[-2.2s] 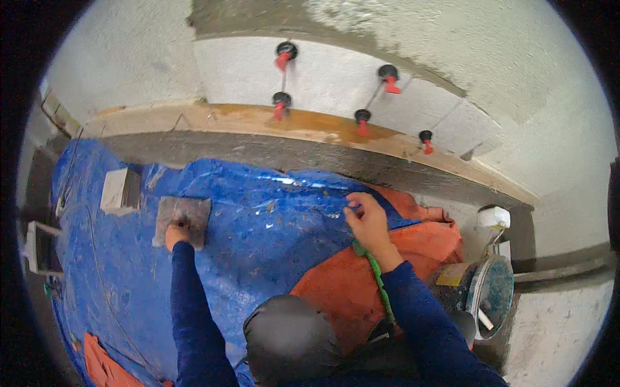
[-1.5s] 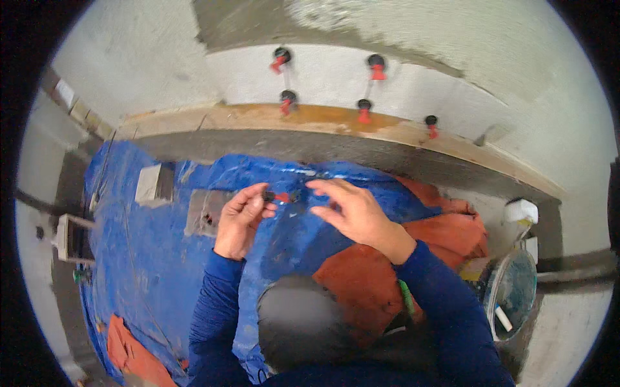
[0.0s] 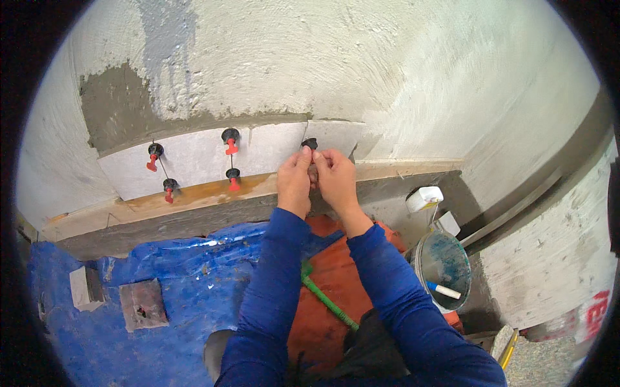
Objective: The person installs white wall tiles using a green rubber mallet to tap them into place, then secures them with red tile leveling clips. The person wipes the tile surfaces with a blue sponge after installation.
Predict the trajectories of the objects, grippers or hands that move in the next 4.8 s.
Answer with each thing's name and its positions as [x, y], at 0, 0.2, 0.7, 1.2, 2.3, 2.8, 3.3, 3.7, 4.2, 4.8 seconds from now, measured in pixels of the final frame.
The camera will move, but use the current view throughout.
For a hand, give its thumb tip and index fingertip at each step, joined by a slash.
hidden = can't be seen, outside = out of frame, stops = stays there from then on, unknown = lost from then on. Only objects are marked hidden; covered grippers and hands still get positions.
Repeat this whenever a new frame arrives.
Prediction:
red and black tile leveling clip: [309, 147] [309, 144] [306, 138] [305, 139] [305, 137] [301, 137] [295, 135] stops
left hand: [303, 149]/[314, 155] [305, 149]/[316, 153] [300, 148]/[311, 149] [288, 146]/[301, 150] [259, 141]/[269, 145] [280, 134]/[296, 141] [268, 137]/[277, 143] [276, 137]/[299, 131] [268, 139]/[285, 130] [274, 133]/[292, 135]
right hand: [315, 153]/[316, 159] [315, 151]/[321, 155] [311, 144]/[319, 150] [313, 142]/[308, 150] [299, 141]/[294, 154] [293, 139]/[289, 150] [295, 138]/[289, 152] [288, 138]/[283, 152] [293, 140]/[289, 153] [293, 142]/[285, 155]

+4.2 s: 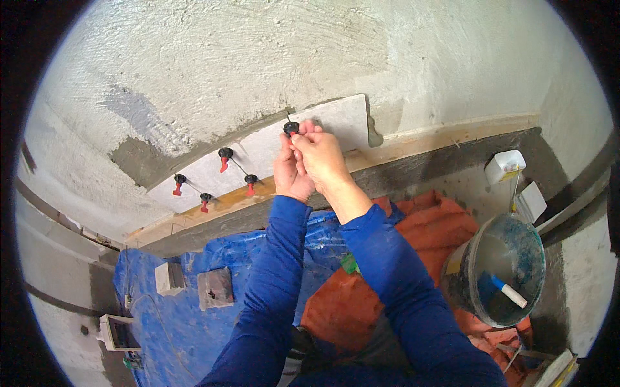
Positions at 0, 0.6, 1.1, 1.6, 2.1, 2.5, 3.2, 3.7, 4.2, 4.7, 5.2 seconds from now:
left hand: [280, 138]/[292, 125] [280, 132]/[298, 129] [281, 128]/[298, 132] [273, 139]/[268, 134] [279, 140]/[269, 131] [280, 141]/[268, 131] [283, 131]/[299, 131] [283, 130]/[297, 130] stops
right hand: [292, 136]/[292, 150] [295, 137]/[292, 151] [302, 129]/[312, 132] [330, 121]/[369, 104] [318, 125]/[370, 102] [315, 130]/[370, 103] [300, 149]/[341, 111] [294, 148]/[328, 119] [294, 148]/[329, 118] [291, 145]/[320, 129] [288, 145]/[330, 121]

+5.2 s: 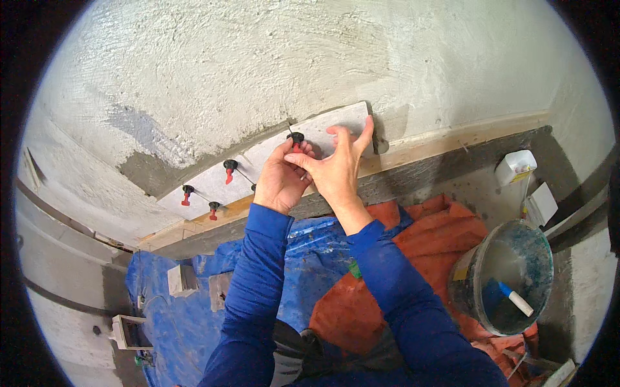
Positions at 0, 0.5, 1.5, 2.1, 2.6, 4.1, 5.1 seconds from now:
left hand: [285, 141]/[298, 142] [283, 141]/[296, 145] [282, 141]/[293, 144] [282, 142]/[296, 144] [284, 136]/[302, 144] [284, 138]/[295, 139] [306, 166]/[317, 174]
right hand: [291, 155]/[332, 129] [286, 156]/[300, 158] [291, 155]/[297, 157] [328, 128]/[371, 108] [303, 147]/[352, 108] [291, 153]/[298, 160] [311, 178]/[325, 181]

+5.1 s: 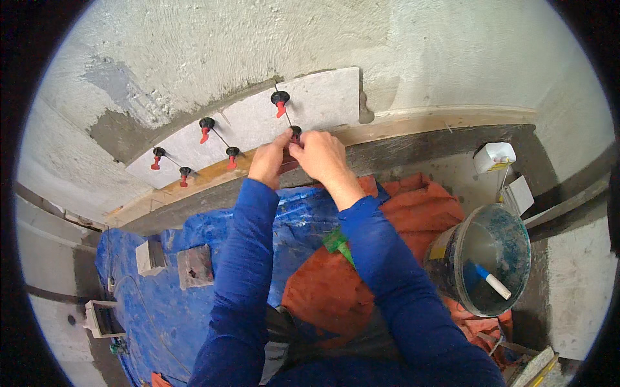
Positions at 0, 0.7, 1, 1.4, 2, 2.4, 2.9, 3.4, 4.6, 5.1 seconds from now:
left hand: [285, 132]/[295, 141] [288, 133]/[291, 137] [286, 130]/[291, 131] [284, 137]/[285, 132] [278, 135]/[292, 139] [281, 134]/[296, 139] [280, 128]/[296, 135] [294, 122]/[296, 130] [287, 127]/[271, 129] [308, 156]/[285, 166]
right hand: [291, 144]/[304, 148] [290, 146]/[295, 151] [293, 145]/[295, 147] [292, 146]/[295, 147] [320, 123]/[345, 112] [319, 123]/[349, 106] [306, 129]/[337, 114] [289, 145]/[297, 146] [286, 149]/[290, 147] [326, 152]/[344, 150]

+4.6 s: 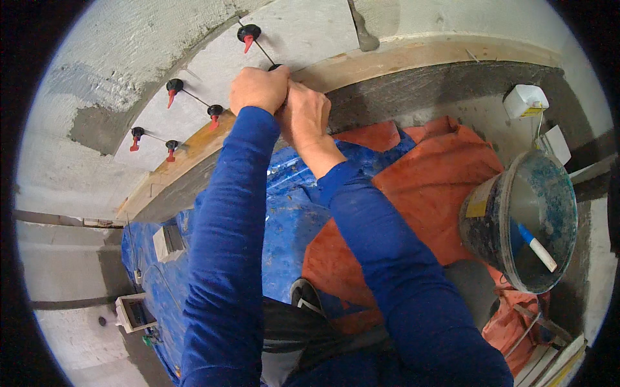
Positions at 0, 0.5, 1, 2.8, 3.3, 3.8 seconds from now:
left hand: [278, 74]/[262, 81] [301, 98]/[279, 116] [376, 222]/[370, 203] unknown
right hand: [278, 97]/[282, 94] [324, 90]/[347, 87] [526, 226]/[530, 211] [526, 235]/[527, 230] [533, 218]/[535, 221] [533, 229]/[536, 229]

